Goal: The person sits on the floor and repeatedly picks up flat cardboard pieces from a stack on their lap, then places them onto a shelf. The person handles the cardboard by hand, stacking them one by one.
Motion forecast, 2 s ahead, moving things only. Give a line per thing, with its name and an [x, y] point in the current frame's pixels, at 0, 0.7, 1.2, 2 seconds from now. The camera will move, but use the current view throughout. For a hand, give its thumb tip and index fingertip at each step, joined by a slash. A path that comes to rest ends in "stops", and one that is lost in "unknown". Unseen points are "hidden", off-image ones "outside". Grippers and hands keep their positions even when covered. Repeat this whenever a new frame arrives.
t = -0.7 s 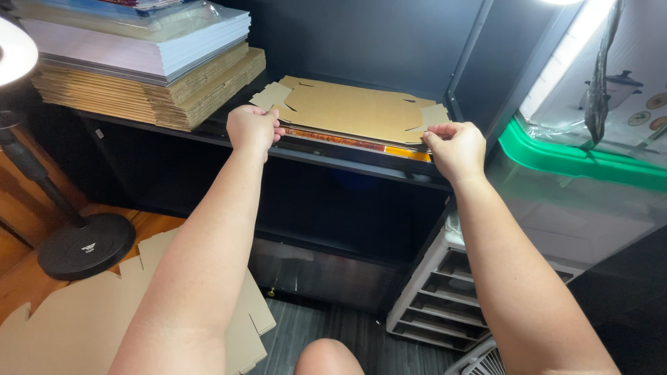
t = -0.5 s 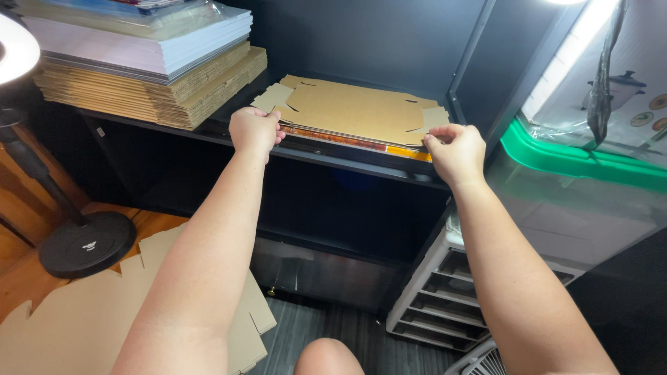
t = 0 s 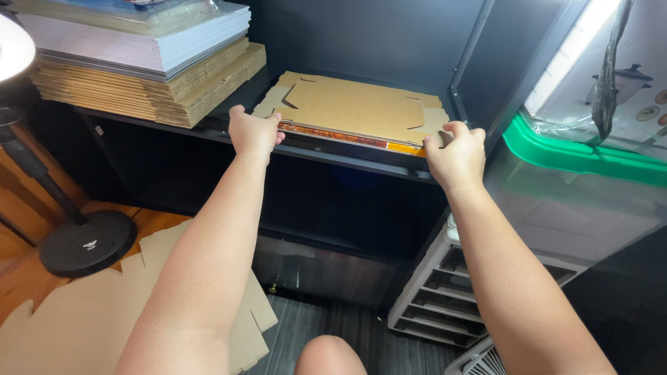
left hand: [275, 115]/[241, 112] [167, 274]/[165, 266] outside outside
right hand: [429, 139]/[445, 129] [311, 231]/[306, 223] [268, 283]/[268, 280] [262, 303]/[268, 293]

